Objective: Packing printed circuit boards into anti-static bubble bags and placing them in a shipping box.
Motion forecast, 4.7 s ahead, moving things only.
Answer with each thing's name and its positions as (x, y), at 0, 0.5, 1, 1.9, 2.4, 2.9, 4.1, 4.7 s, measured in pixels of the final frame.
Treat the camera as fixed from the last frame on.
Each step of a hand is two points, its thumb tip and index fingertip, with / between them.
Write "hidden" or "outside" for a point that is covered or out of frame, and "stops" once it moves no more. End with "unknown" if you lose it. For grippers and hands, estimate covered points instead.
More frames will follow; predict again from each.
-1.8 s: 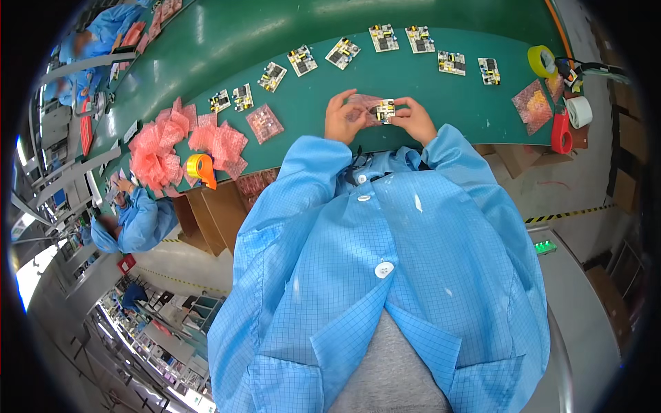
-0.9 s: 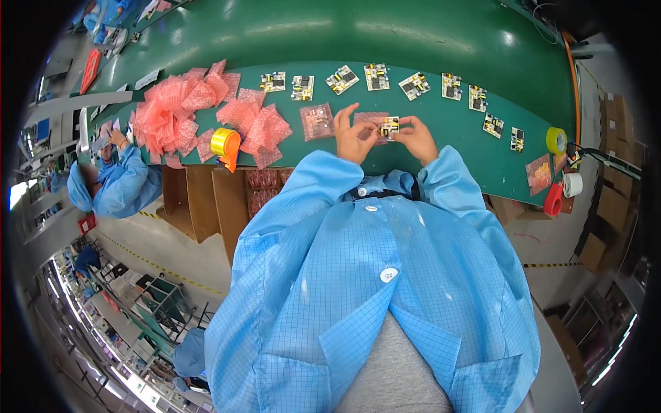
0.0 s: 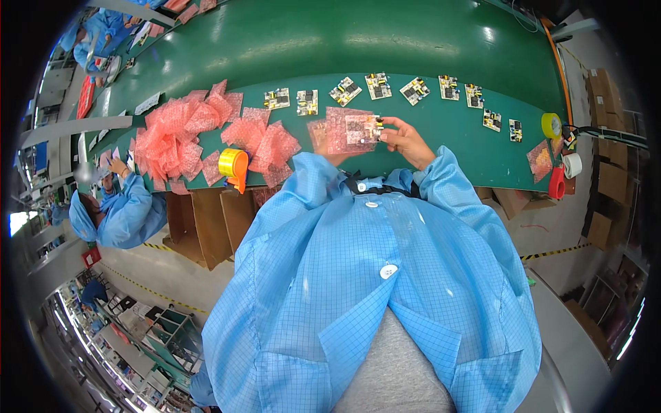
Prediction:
printed circuit board: (362, 129) (357, 143) (346, 145) (371, 132) (353, 127) stops
pink bubble bag: (350, 130) (353, 145) (348, 146) (371, 132) (353, 127) stops
printed circuit board: (515, 130) (515, 130) (515, 130) (515, 130) (515, 130) (515, 130) (514, 130) (474, 145)
left hand: (353, 126)/(364, 123) (359, 137)/(369, 132) (347, 135)/(361, 130) (320, 138)/(312, 136) (329, 146)/(324, 133) (282, 137)/(259, 129) (417, 158)/(419, 142) (420, 147)/(418, 141)
right hand: (383, 137)/(379, 124) (379, 144)/(372, 133) (368, 145)/(363, 131) (382, 127)/(372, 122) (365, 123)/(372, 117) (391, 145)/(392, 143) (501, 135)/(519, 140) (463, 157)/(471, 140)

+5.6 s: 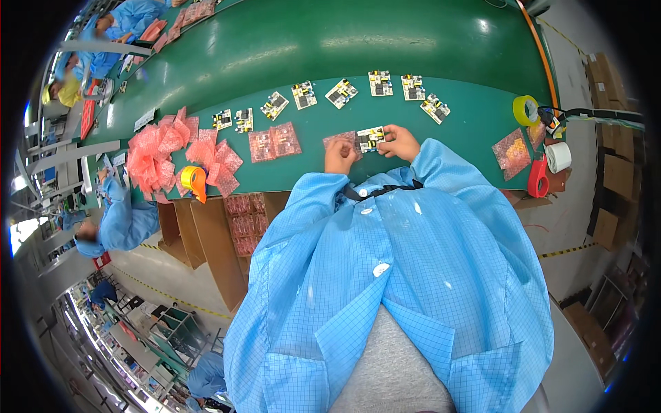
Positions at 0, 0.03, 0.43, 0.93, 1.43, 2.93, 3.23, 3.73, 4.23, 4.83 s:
printed circuit board: (371, 139) (371, 139) (370, 139) (371, 139) (368, 142) (360, 132) (346, 132) (325, 145) (308, 136) (308, 136)
pink bubble bag: (342, 146) (342, 145) (344, 143) (342, 145) (348, 138) (346, 131) (343, 131) (325, 145) (308, 136) (308, 136)
left hand: (353, 150)/(351, 147) (352, 150)/(350, 147) (355, 151)/(354, 149) (350, 149)/(349, 148) (354, 144)/(354, 142) (355, 139)/(355, 135) (348, 137)/(343, 126) (314, 145)/(310, 149) (224, 161)/(211, 156) (223, 155)/(219, 153)
right hand: (379, 146)/(378, 134) (378, 146)/(377, 135) (377, 147)/(377, 134) (381, 147)/(381, 133) (378, 150)/(378, 136) (365, 142)/(373, 125) (359, 139)/(368, 122) (346, 143)/(336, 132) (330, 113)/(332, 110) (434, 123)/(457, 107)

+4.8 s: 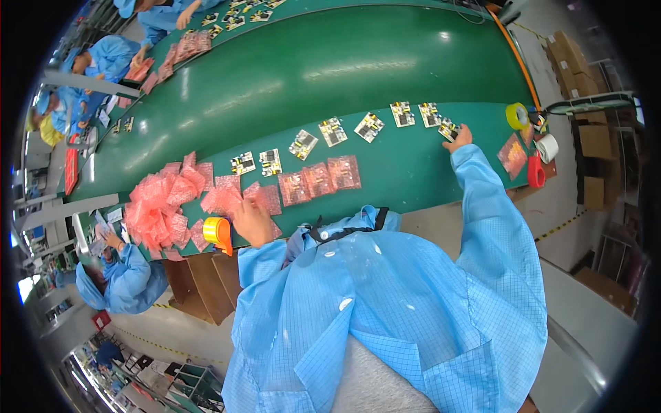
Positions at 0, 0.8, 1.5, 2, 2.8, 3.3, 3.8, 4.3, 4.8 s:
printed circuit board: (448, 129) (416, 184) (421, 180) (419, 186) (419, 164) (415, 170) (415, 172) (404, 176) (373, 169)
pink bubble bag: (258, 215) (387, 167) (389, 167) (389, 172) (395, 170) (407, 170) (411, 172) (403, 176) (373, 169)
left hand: (257, 202)/(252, 200) (384, 197)/(390, 179) (387, 170)/(384, 169) (388, 178)/(385, 174) (392, 173)/(390, 172) (400, 176)/(399, 173) (405, 174)/(404, 170) (379, 168)/(362, 163) (324, 203)/(322, 198)
right hand: (444, 142)/(461, 124) (418, 175)/(421, 187) (425, 181)/(425, 174) (424, 189)/(422, 178) (419, 174)/(421, 161) (415, 175)/(414, 163) (411, 175)/(411, 159) (406, 177)/(400, 167) (374, 158)/(364, 154)

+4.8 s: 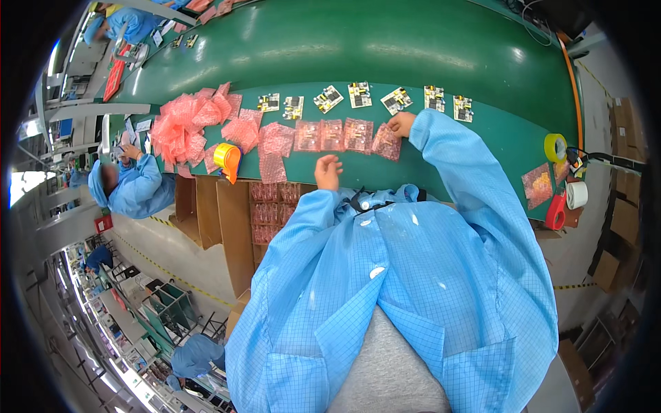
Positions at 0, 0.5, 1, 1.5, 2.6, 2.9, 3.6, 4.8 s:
printed circuit board: (387, 142) (376, 134) stops
pink bubble bag: (387, 142) (375, 133) stops
printed circuit board: (397, 100) (391, 101) (394, 101) (428, 149) (381, 176) (380, 177) (382, 178) (371, 172)
pink bubble bag: (272, 168) (268, 167) (271, 166) (305, 165) (341, 166) (343, 173) (343, 175) (347, 169)
left hand: (333, 161)/(332, 156) (286, 166)/(273, 163) (284, 169)/(278, 168) (309, 176)/(311, 171) (349, 179)/(353, 172) (350, 172)/(343, 173) (356, 178)/(355, 171) (356, 173)/(355, 170)
right hand: (395, 135)/(387, 129) (399, 111)/(411, 100) (393, 111)/(417, 94) (422, 152)/(439, 147) (393, 189)/(396, 180) (391, 189)/(394, 181) (392, 191)/(397, 182) (383, 184)/(386, 178)

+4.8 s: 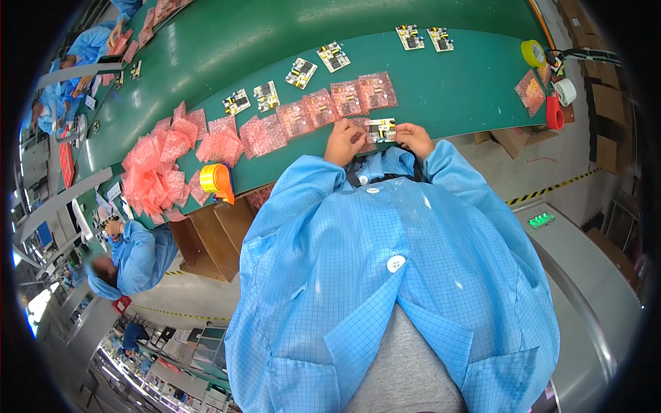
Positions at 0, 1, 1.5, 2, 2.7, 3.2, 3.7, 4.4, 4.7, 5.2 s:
printed circuit board: (381, 130) (375, 111) (376, 101) (376, 98) (366, 116) (374, 108) (368, 107) (407, 85) stops
pink bubble bag: (358, 134) (360, 114) (352, 103) (370, 97) (365, 117) (372, 109) (368, 107) (407, 85) stops
left hand: (363, 137)/(361, 134) (365, 118)/(364, 112) (347, 96)/(343, 94) (369, 111)/(367, 105) (365, 121)/(372, 108) (338, 96)/(367, 96) (357, 102)/(367, 96) (279, 141)/(260, 138) (274, 145)/(263, 146) (271, 144)/(266, 147)
right hand: (393, 139)/(393, 132) (385, 122)/(384, 113) (382, 111)/(382, 100) (382, 112)/(382, 104) (382, 122)/(374, 109) (390, 117)/(382, 97) (385, 97)/(383, 89) (407, 76)/(417, 72) (403, 44)/(425, 35) (410, 46)/(417, 37)

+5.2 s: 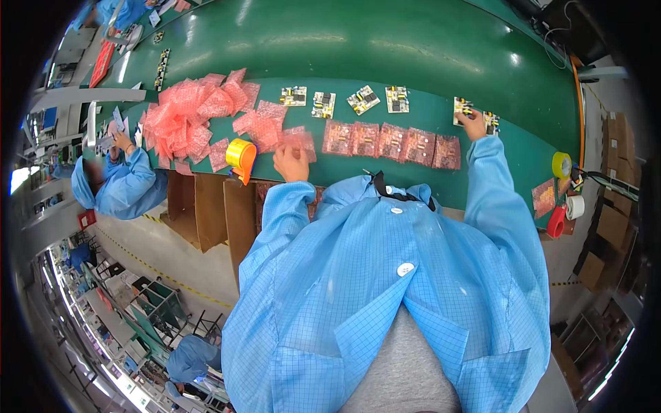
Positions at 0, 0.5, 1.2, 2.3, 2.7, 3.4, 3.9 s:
printed circuit board: (464, 110) (419, 178) (418, 180) (416, 185) (415, 186) (410, 182) (404, 183)
pink bubble bag: (297, 144) (360, 175) (381, 180) (384, 178) (381, 177) (377, 177) (385, 174)
left hand: (303, 151)/(297, 152) (358, 179)/(356, 174) (372, 177)/(374, 165) (383, 180)/(376, 171) (372, 170)/(376, 186) (384, 183)/(381, 178) (386, 180)/(385, 177)
right hand: (457, 114)/(467, 108) (408, 188)/(425, 166) (423, 180)/(425, 177) (419, 191)/(422, 185) (419, 194)/(420, 187) (410, 191)/(413, 183) (408, 186)/(410, 180)

